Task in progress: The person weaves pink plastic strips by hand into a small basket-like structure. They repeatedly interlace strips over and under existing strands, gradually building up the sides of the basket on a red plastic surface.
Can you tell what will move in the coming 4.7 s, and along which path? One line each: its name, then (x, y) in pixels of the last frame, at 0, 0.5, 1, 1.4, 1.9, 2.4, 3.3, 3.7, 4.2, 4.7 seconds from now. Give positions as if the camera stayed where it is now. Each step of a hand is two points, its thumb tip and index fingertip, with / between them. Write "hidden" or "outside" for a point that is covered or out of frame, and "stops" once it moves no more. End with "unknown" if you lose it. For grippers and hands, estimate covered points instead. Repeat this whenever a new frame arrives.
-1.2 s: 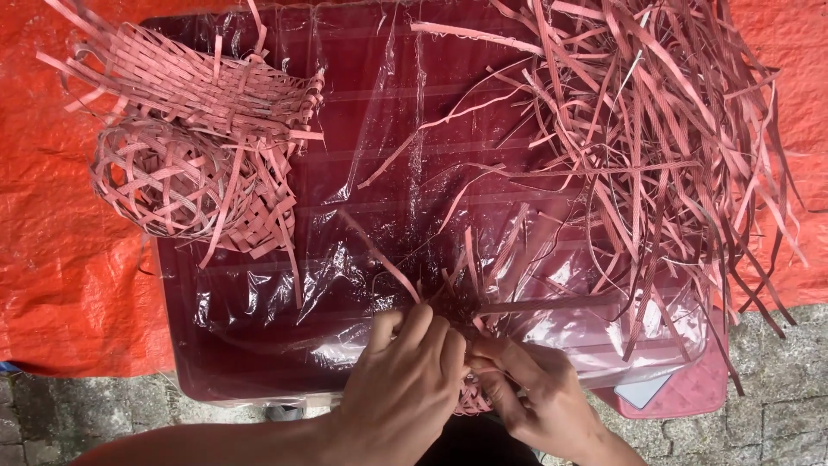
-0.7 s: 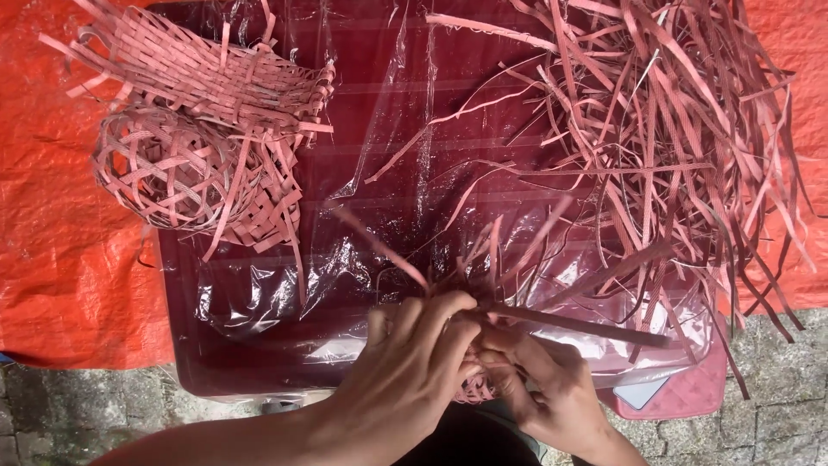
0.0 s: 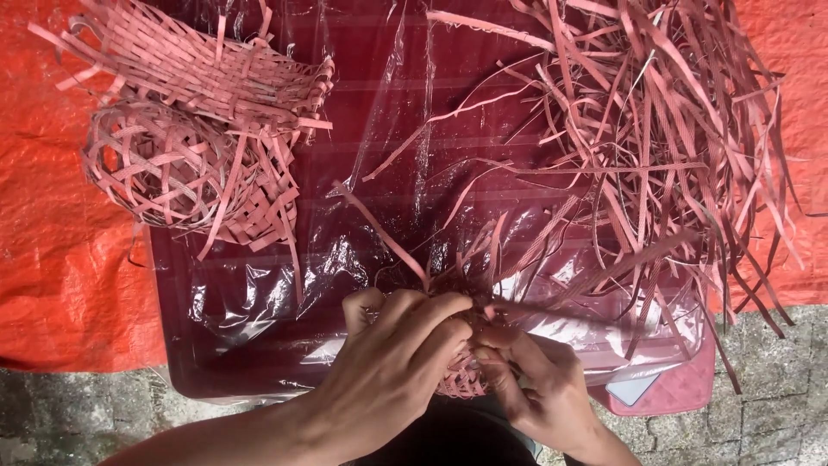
small partly woven pink basket: (466, 340) (463, 343) (471, 349) (460, 369) (456, 374) (461, 366) (447, 315) (440, 307) (433, 327) (439, 312)
left hand: (438, 349)/(460, 337) (430, 340)/(442, 333) (464, 334)/(466, 323) (434, 352)/(467, 315) (431, 352)/(464, 319) (445, 351)/(470, 325) (476, 374)/(457, 329) (457, 333)/(460, 321) (406, 332)/(423, 295) (441, 329)/(403, 306)
right hand: (489, 357)/(481, 344) (484, 356)/(472, 349) (473, 364)/(467, 369) (475, 364)/(456, 368) (474, 373)/(455, 375) (473, 374)/(455, 383) (451, 387)/(477, 350) (458, 359)/(472, 347) (467, 372)/(470, 353) (490, 361)/(474, 354)

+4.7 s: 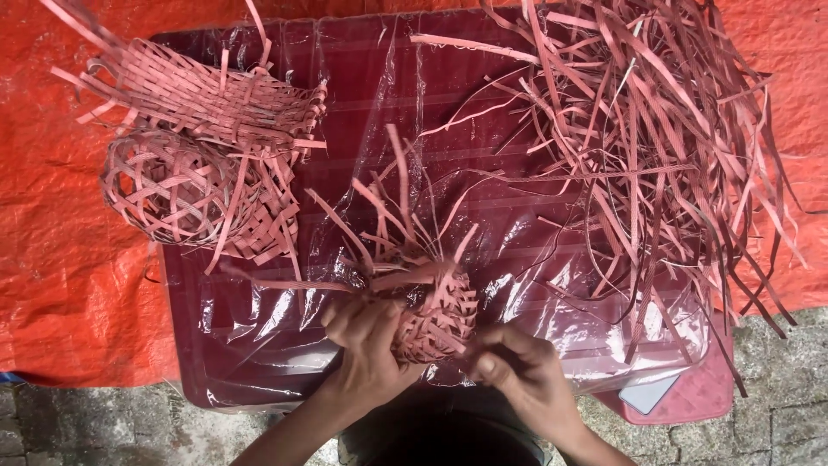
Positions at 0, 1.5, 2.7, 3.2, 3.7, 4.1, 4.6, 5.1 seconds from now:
small partly woven pink basket: (433, 317) (461, 319) (465, 328) (467, 327) (466, 327) (458, 335) (453, 345) (459, 327)
left hand: (437, 334)/(396, 312) (437, 387)/(466, 357) (441, 377)/(435, 370) (451, 369)/(440, 361) (442, 370)/(447, 342) (414, 330)/(431, 305) (427, 358)/(430, 330) (448, 362)/(431, 328)
right hand: (480, 363)/(467, 357) (493, 363)/(484, 339) (482, 376)/(480, 346) (476, 373)/(466, 343) (483, 368)/(474, 335) (496, 364)/(499, 338) (487, 371)/(481, 342) (471, 372)/(465, 345)

